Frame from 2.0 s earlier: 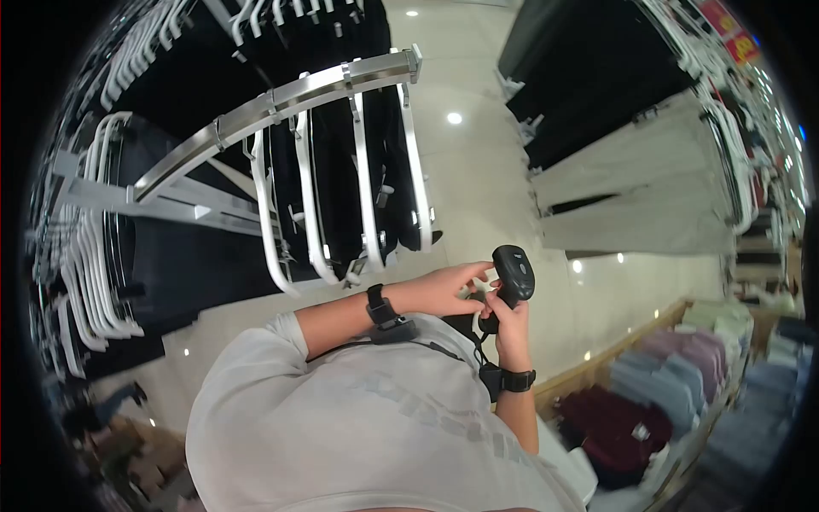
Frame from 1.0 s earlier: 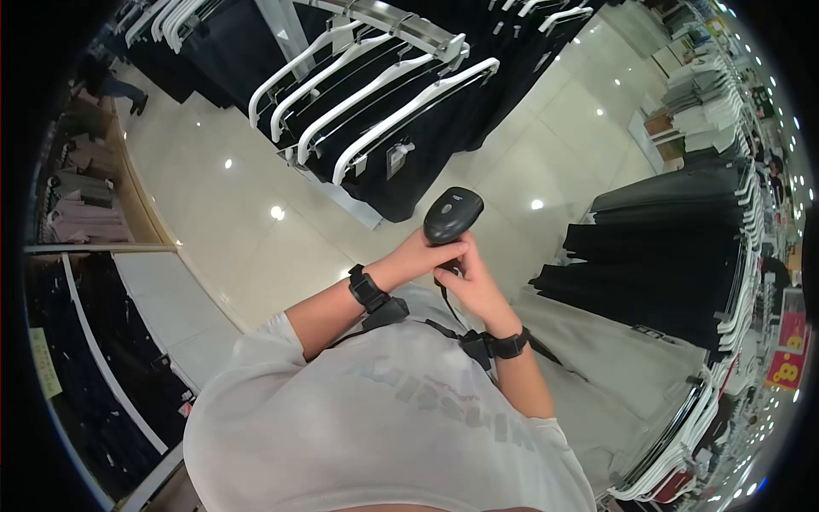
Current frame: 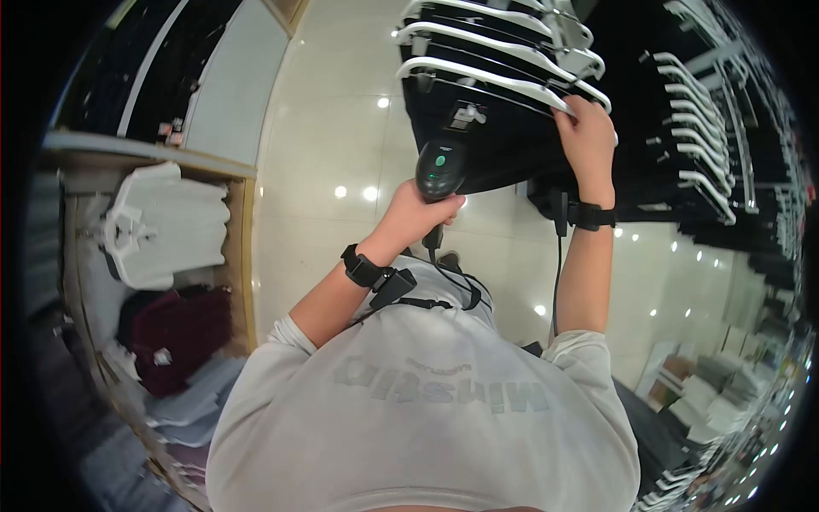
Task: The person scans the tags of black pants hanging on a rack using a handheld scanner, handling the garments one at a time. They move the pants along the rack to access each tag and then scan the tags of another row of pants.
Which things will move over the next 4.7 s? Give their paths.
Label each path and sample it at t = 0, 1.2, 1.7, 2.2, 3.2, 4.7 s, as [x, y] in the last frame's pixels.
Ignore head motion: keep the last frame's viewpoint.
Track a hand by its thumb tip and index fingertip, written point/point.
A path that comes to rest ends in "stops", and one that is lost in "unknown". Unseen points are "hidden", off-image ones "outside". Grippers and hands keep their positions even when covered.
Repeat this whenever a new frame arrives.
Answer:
black handheld barcode scanner: [440, 169] [423, 170] [423, 161] [433, 168] [501, 156] [592, 148]
black pants on white hanger: [493, 131] [527, 203] [524, 203] [525, 169] [486, 123] [486, 123]
black pants on white hanger: [484, 26] [484, 26] [484, 26] [484, 26] [484, 26] [657, 120]
left hand: [460, 202]/[453, 203] [443, 211]/[438, 206] [437, 194]/[433, 198] [438, 206]/[437, 192] [520, 188]/[511, 178] [609, 184]/[599, 180]
right hand: [554, 111]/[565, 104] [577, 175]/[594, 188] [569, 182]/[582, 192] [573, 140]/[582, 147] [574, 85]/[574, 83] [691, 101]/[691, 101]

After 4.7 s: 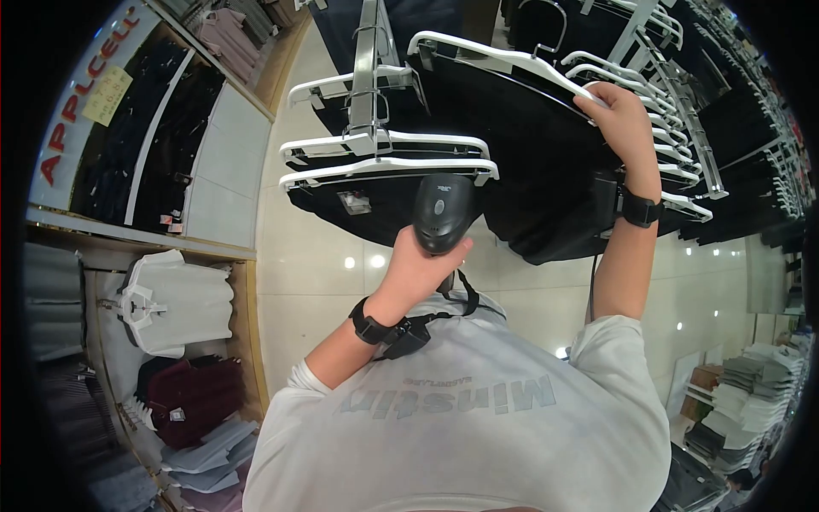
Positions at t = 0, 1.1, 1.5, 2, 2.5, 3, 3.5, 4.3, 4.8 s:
black handheld barcode scanner: [442, 212] [423, 196] [420, 211] [393, 191] [429, 188] [450, 143] [459, 121] [470, 128] [472, 129]
black pants on white hanger: [518, 147] [498, 169] [427, 135] [334, 130] stops
black pants on white hanger: [352, 115] [352, 115] [352, 115] [352, 115] [370, 102] [452, 87] [509, 104] [520, 104] [524, 112]
left hand: [468, 244]/[461, 243] [446, 230]/[439, 226] [438, 246]/[432, 234] [406, 225]/[403, 215] [436, 222]/[431, 211] [478, 165]/[471, 163] [492, 135]/[490, 146] [504, 144]/[499, 156] [504, 145]/[499, 158]
right hand: [578, 98]/[585, 97] [568, 100]/[583, 100] [441, 88]/[457, 79] [435, 115]/[444, 109] [442, 69]/[433, 53] [440, 39]/[459, 44] [507, 27]/[523, 33] [526, 26]/[541, 34] [532, 33]/[545, 39]

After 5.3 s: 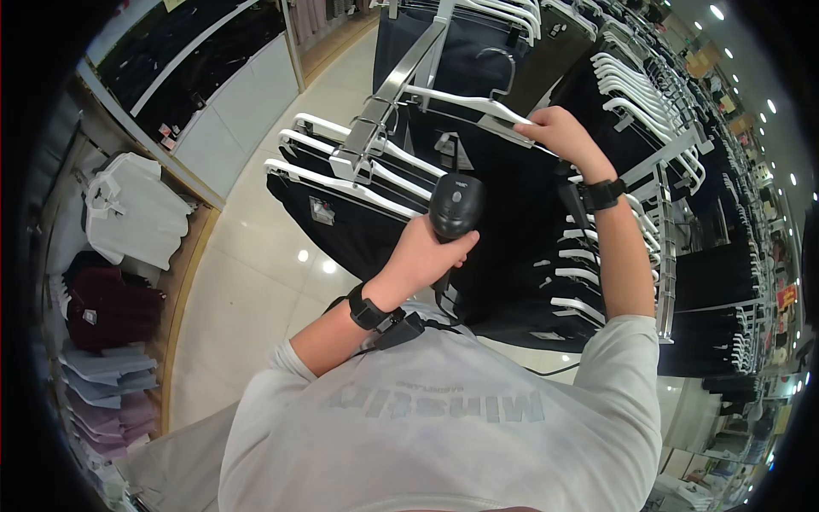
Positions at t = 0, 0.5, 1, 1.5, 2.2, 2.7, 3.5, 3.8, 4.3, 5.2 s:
black handheld barcode scanner: [456, 206] [419, 218] [437, 275] [422, 343] outside [543, 381] [534, 379] [539, 405] [561, 405] [595, 400]
black pants on white hanger: [499, 186] [430, 155] [418, 146] [422, 148] [422, 148] [422, 148] hidden hidden hidden hidden
black pants on white hanger: [544, 326] [544, 326] [544, 326] [544, 326] [544, 326] [562, 323] [572, 336] [589, 357] [604, 358] [596, 340]
left hand: [475, 235]/[466, 245] [440, 248]/[435, 249] [446, 310]/[442, 302] [431, 376]/[441, 369] outside [550, 395]/[539, 391] [542, 397]/[536, 395] [538, 424]/[533, 416] [561, 422]/[556, 414] [598, 414]/[592, 408]
right hand: [516, 128]/[533, 137] [423, 122]/[444, 125] [456, 169]/[458, 144] [560, 378]/[565, 369] [623, 377]/[623, 372] [637, 348]/[647, 337] [637, 359]/[648, 363] [653, 370]/[661, 378] [669, 372]/[675, 377] [677, 356]/[685, 350]

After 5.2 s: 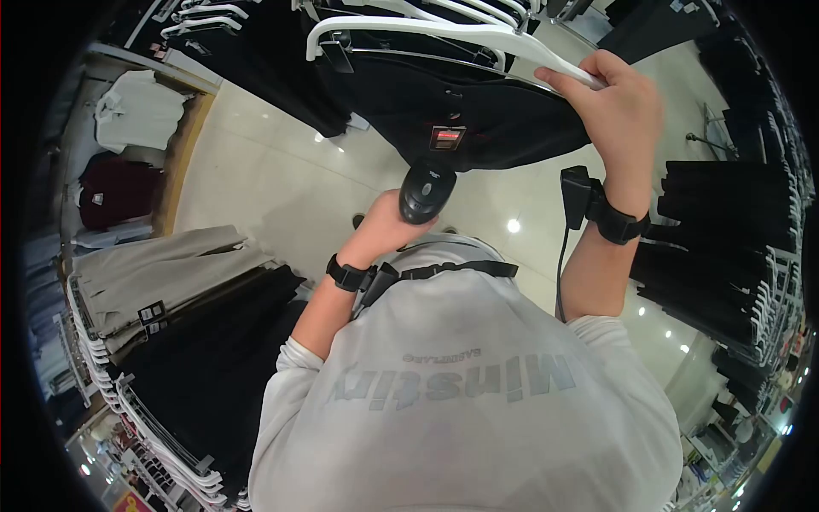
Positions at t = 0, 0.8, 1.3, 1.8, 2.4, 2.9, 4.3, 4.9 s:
black handheld barcode scanner: [426, 191] [424, 186] [423, 191] [413, 188] [408, 172] [406, 174] [408, 156] [411, 151]
black pants on white hanger: [454, 113] [449, 117] [450, 123] [447, 121] [446, 108] [441, 107] [418, 91] [386, 102]
left hand: [434, 220]/[427, 209] [431, 218]/[423, 211] [429, 223]/[420, 216] [422, 219]/[413, 213] [422, 201]/[413, 197] [421, 202]/[412, 196] [426, 183]/[424, 174] [423, 177]/[418, 168]
right hand: [539, 75]/[582, 86] [539, 79]/[580, 90] [539, 85]/[578, 96] [532, 86]/[574, 98] [521, 72]/[563, 81] [515, 65]/[558, 76] [439, 47]/[476, 45] [447, 31]/[452, 18]

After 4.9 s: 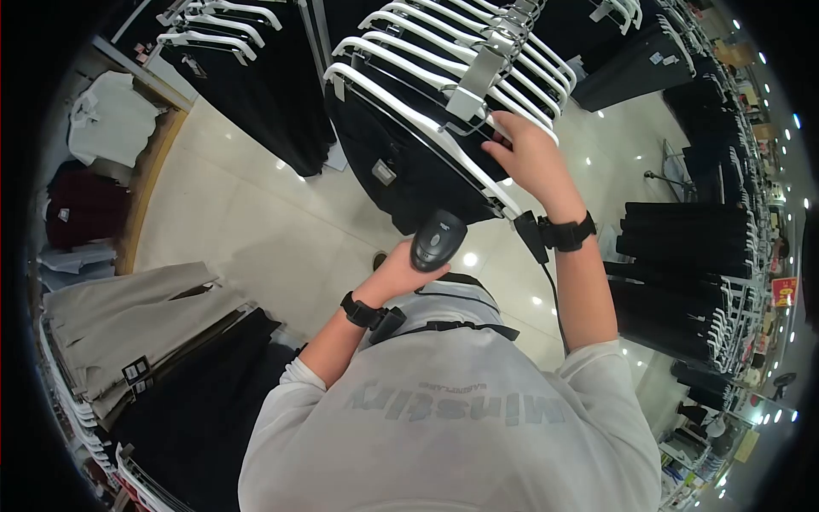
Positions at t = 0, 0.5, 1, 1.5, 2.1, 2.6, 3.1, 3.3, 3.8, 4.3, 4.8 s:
black handheld barcode scanner: [436, 241] [456, 259] [518, 268] [525, 266] [510, 252] [508, 253] [511, 259] [508, 260] [494, 248] [506, 240] [524, 233]
black pants on white hanger: [429, 96] [515, 172] [594, 238] [599, 242] [575, 225] [567, 225] [533, 187] [489, 153] [430, 141] stops
black pants on white hanger: [416, 61] [416, 61] [416, 61] [416, 61] hidden hidden hidden hidden [483, 115] [495, 131] [577, 187]
left hand: [448, 268]/[442, 257] [466, 289]/[460, 273] [520, 293]/[512, 280] [527, 294]/[517, 283] [517, 277]/[505, 276] [517, 277]/[503, 278] [514, 287]/[504, 274] [512, 287]/[503, 273] [498, 279]/[490, 264] [511, 268]/[501, 256] [534, 258]/[524, 247]
right hand: [494, 132]/[498, 117] [555, 158]/[557, 162] [643, 227]/[642, 226] [645, 234]/[643, 234] [629, 218]/[627, 218] [626, 217]/[625, 217] [568, 148]/[573, 143] [512, 127]/[519, 124] [520, 103]/[520, 89] [506, 111]/[508, 100] [630, 176]/[626, 166]

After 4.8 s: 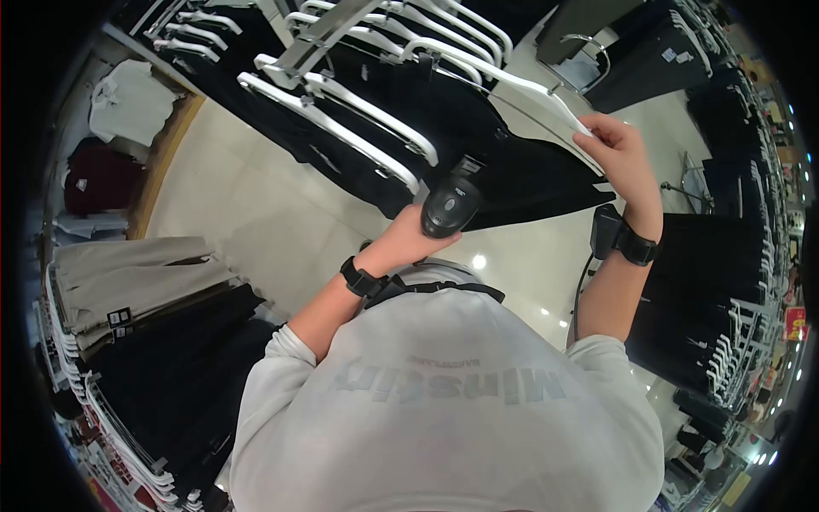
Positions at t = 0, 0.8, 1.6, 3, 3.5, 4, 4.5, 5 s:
black handheld barcode scanner: [449, 207] [487, 210] [479, 208] [472, 216] [446, 211] [427, 216] [422, 221] [459, 225]
black pants on white hanger: [493, 147] [550, 171] [538, 174] [475, 148] [389, 99] [380, 94] stops
black pants on white hanger: [404, 65] [404, 65] [404, 65] [404, 65] [404, 65] [397, 62] [456, 99] [549, 176]
left hand: [459, 236]/[452, 224] [488, 238]/[477, 235] [486, 237]/[475, 235] [480, 243]/[472, 241] [453, 243]/[446, 233] [434, 247]/[427, 235] [430, 250]/[425, 236] [463, 258]/[459, 246]
right hand: [575, 136]/[573, 127] [649, 173]/[646, 159] [642, 167]/[639, 152] [522, 119]/[523, 111] [392, 84]/[401, 79] [405, 66]/[409, 61] [492, 73]/[495, 76] [627, 160]/[623, 160]

